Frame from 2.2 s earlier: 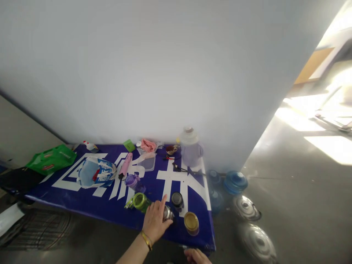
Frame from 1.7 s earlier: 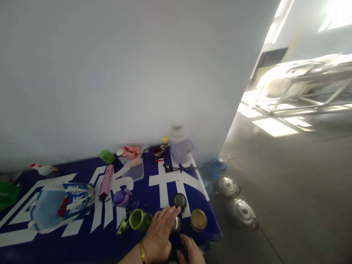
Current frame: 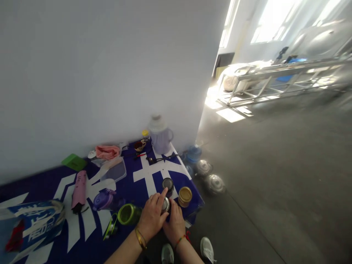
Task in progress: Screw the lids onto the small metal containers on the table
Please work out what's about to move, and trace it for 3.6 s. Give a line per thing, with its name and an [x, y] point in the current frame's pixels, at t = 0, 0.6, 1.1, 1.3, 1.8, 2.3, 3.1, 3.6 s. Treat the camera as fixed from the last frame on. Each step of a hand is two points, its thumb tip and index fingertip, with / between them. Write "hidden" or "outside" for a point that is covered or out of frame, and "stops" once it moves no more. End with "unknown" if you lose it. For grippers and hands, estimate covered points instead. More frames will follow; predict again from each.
pale gold lid: hidden [153, 213] [156, 211] [159, 228] [125, 212] [126, 210] [182, 194] [179, 198]
left hand: [164, 213]/[167, 191] [149, 221]/[148, 206] [154, 217]/[156, 206] [157, 240]/[154, 222] [125, 218]/[124, 200] [127, 217]/[125, 200] [187, 201]/[183, 186] [180, 204]/[184, 192]
right hand: [166, 217]/[170, 200] [173, 226]/[177, 210] unknown

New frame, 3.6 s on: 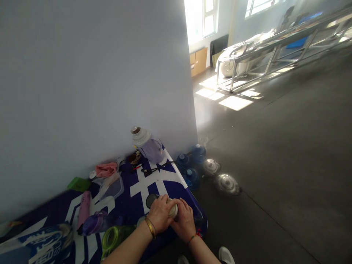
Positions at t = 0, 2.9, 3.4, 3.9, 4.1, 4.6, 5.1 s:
green and steel lid with strap: [108, 248] [108, 248] [110, 257] outside [108, 253] [117, 233] [116, 233]

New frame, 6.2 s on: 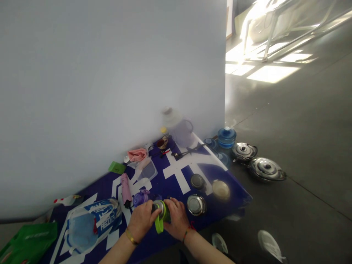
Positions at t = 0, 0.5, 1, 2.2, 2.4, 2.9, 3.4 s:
left hand: [158, 209]/[154, 209] [159, 214]/[156, 211] [157, 214]/[155, 209] [160, 215]/[159, 213] [161, 217]/[160, 211] [163, 230]/[161, 231] [163, 224]/[159, 221]
right hand: [166, 222]/[163, 203] [164, 224]/[163, 203] [163, 225]/[164, 203] [162, 227]/[164, 202] [163, 226]/[165, 202] [211, 242]/[209, 228] [200, 209]/[206, 193]

